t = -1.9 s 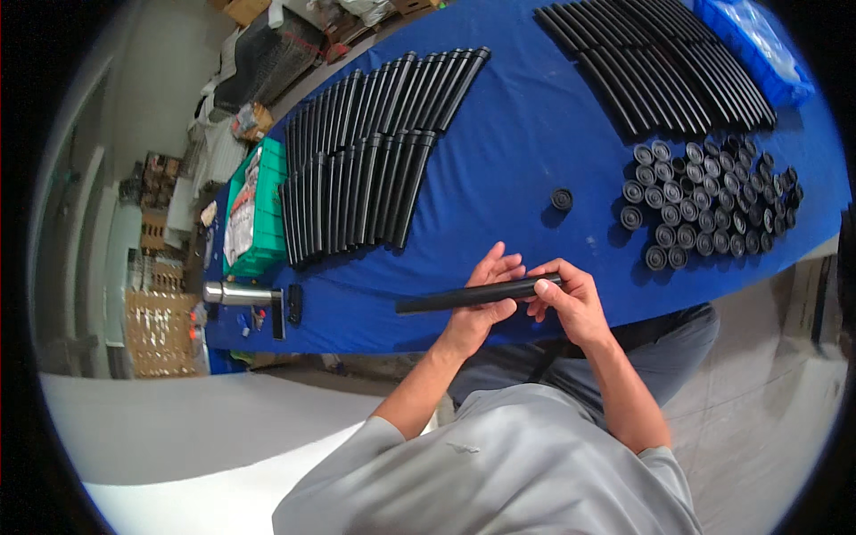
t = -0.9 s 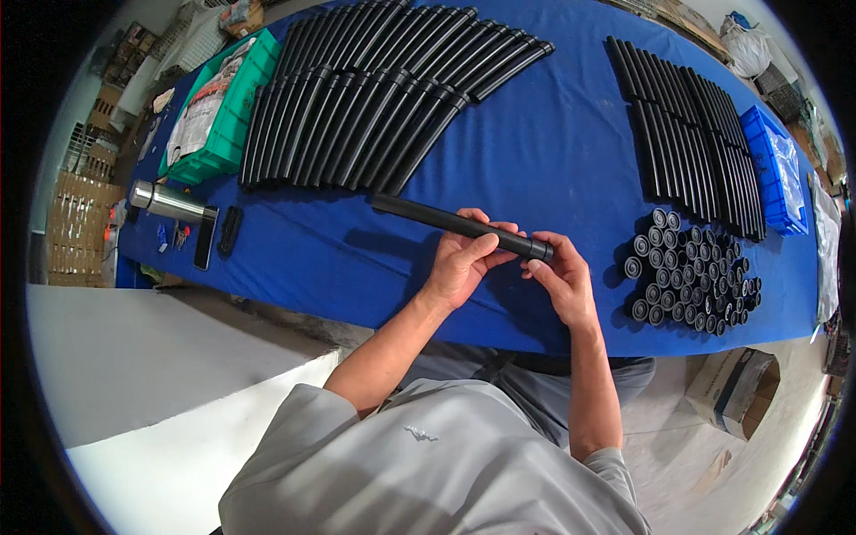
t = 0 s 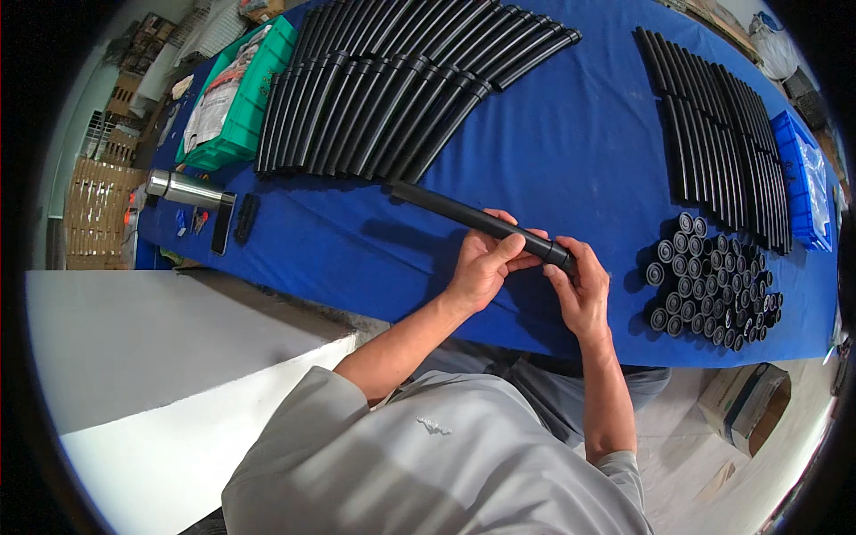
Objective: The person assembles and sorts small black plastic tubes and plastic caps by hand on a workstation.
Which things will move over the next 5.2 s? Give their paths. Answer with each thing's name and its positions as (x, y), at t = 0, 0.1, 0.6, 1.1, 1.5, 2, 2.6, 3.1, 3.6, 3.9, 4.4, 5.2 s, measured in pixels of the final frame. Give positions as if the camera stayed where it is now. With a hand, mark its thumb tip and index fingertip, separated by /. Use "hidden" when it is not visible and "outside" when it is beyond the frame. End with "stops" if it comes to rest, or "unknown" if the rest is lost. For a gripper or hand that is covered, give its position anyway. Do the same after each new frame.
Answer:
black plastic tube: (479, 221) (479, 221) (500, 269) (499, 272) stops
round black plastic cap: (563, 258) (562, 259) (569, 320) (566, 324) (576, 321) (578, 325) (567, 323) (563, 322) (560, 327) (558, 328) (553, 331) (550, 335)
left hand: (517, 235)/(514, 216) (517, 236)/(516, 218) (514, 279)/(523, 263) (514, 283)/(521, 268) (513, 286)/(520, 269) (514, 286)/(525, 269) (502, 280)/(512, 263) stops
right hand: (549, 266)/(560, 241) (547, 268)/(560, 243) (542, 317)/(558, 296) (542, 317)/(559, 294) (546, 318)/(555, 300) (549, 323)/(560, 304) (544, 317)/(550, 301) (538, 318)/(546, 301) (533, 326)/(541, 309) stops

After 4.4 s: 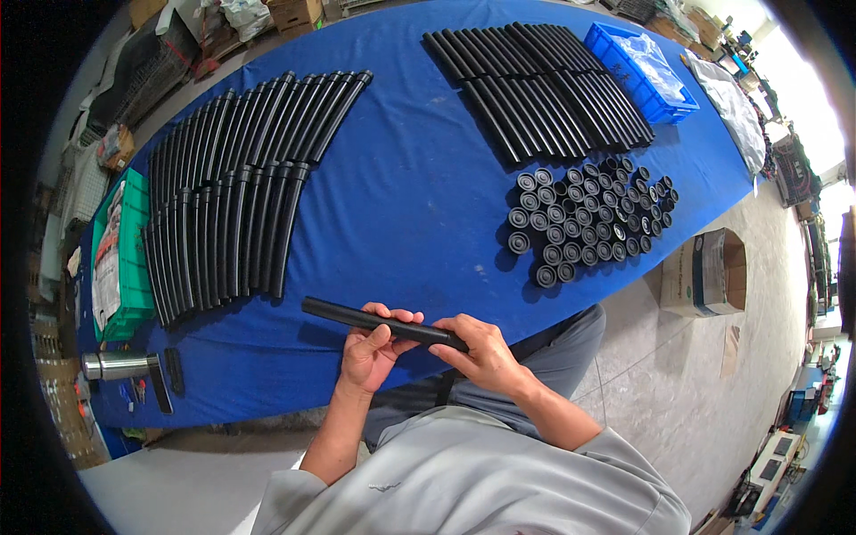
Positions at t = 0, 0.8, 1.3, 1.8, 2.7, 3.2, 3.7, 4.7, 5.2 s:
round black plastic cap: (457, 342) (455, 347) (462, 347) (457, 344) (454, 344) (477, 341) stops
left hand: (385, 328)/(386, 311) (383, 326)/(386, 309) (382, 325)/(387, 310) (382, 322)/(389, 308) (384, 322)/(389, 305) (395, 323)/(399, 306) (401, 318)/(404, 304) stops
right hand: (435, 351)/(438, 327) (435, 351)/(438, 326) (436, 355)/(437, 334) (438, 348)/(440, 323) (437, 353)/(439, 329) (453, 349)/(453, 327) (458, 340)/(456, 327) stops

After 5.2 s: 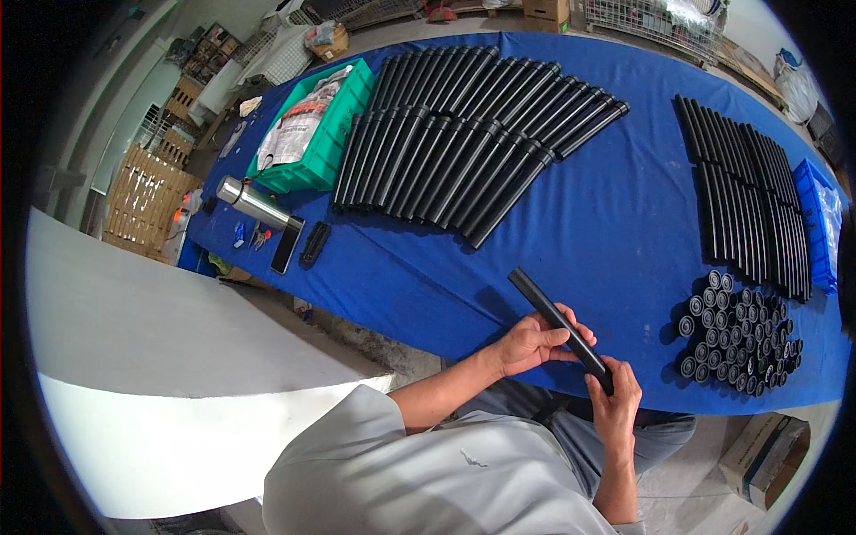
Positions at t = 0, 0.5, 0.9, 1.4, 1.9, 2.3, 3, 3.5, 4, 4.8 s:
black plastic tube: (562, 328) (562, 329) (562, 329) (560, 328) (563, 332) (561, 332) (561, 325) (552, 299) (611, 143) (598, 132)
round black plastic cap: (607, 383) (606, 387) (606, 386) (606, 384) (612, 387) (608, 385) (614, 373) (604, 302) (636, 134) (624, 119)
left hand: (566, 331)/(573, 319) (563, 331)/(572, 319) (564, 330)/(572, 318) (564, 330)/(573, 317) (562, 332)/(571, 320) (562, 333)/(572, 321) (561, 322)/(573, 311) (528, 310)/(536, 282) (595, 154)/(593, 136) (592, 146)/(588, 134)
right hand: (591, 377)/(602, 362) (586, 380)/(594, 367) (586, 379)/(597, 365) (588, 376)/(603, 359) (591, 379)/(602, 364) (588, 379)/(597, 367) (593, 367)/(597, 353) (581, 313)/(579, 291) (591, 275)/(599, 259) (590, 273)/(597, 260)

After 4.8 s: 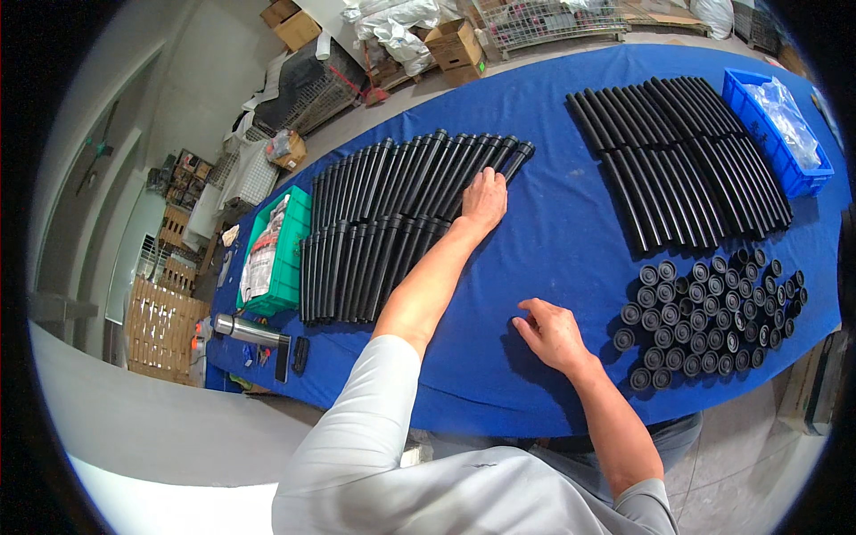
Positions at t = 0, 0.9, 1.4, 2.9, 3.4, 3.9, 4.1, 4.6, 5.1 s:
bunch of black plastic tubes: hidden (740, 188) (740, 188) (740, 188) (740, 188) (740, 188) (739, 186) (742, 181) (756, 179)
left hand: (504, 191)/(496, 181) (568, 212)/(558, 196) (571, 211)/(565, 205) stops
right hand: (518, 320)/(523, 305) (560, 307)/(558, 305) (789, 214)/(777, 239) (778, 218)/(768, 239) (777, 216)/(766, 232) (769, 213)/(754, 214) (769, 218)/(758, 227) (776, 219)/(769, 216) (799, 214)/(786, 207)

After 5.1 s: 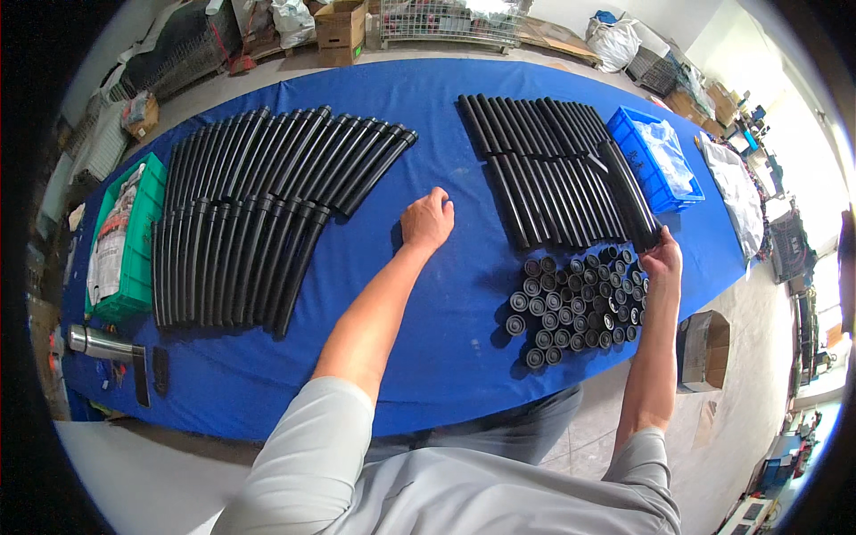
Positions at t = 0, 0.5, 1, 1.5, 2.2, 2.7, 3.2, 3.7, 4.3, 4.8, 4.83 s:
bunch of black plastic tubes: (630, 195) (475, 348) (432, 318) (413, 301) (418, 291) (425, 286) stops
left hand: (449, 204)/(441, 198) (450, 200)/(443, 193) (447, 191)/(445, 196) (438, 195)/(438, 197) (437, 197)/(432, 196) (429, 205)/(427, 202) (424, 211)/(421, 206) stops
right hand: (663, 225)/(651, 218) (492, 260)/(489, 276) (445, 242)/(446, 257) (438, 230)/(445, 235) (453, 220)/(454, 226) (458, 210)/(464, 209) (618, 164)/(594, 173) (612, 160)/(590, 167) stops

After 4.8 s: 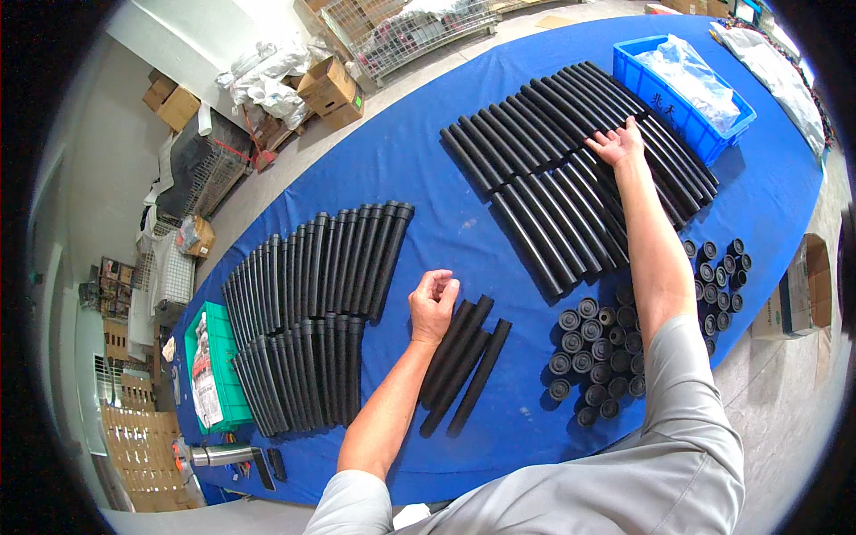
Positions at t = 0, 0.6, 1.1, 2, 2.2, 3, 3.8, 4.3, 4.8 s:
bunch of black plastic tubes: (461, 365) (461, 365) (461, 365) (450, 352) (422, 355) (425, 359) (450, 370) (447, 370) (443, 370)
bunch of black plastic tubes: (567, 107) (565, 108) (576, 92) (583, 353) (557, 375) (505, 362) (517, 358) (516, 346) (519, 344)
left hand: (453, 281)/(450, 274) (453, 279)/(449, 274) (468, 272)/(463, 267) (491, 356)/(479, 315) (453, 345)/(440, 319) (466, 348)/(455, 317) (522, 399)/(472, 341) unknown
right hand: (631, 114)/(615, 130) (608, 111)/(602, 127) (630, 105)/(624, 109) (563, 277)/(556, 280) (526, 295)/(532, 310) (498, 281)/(509, 292) (488, 284)/(505, 274) (500, 273)/(507, 260) (510, 278)/(510, 262)

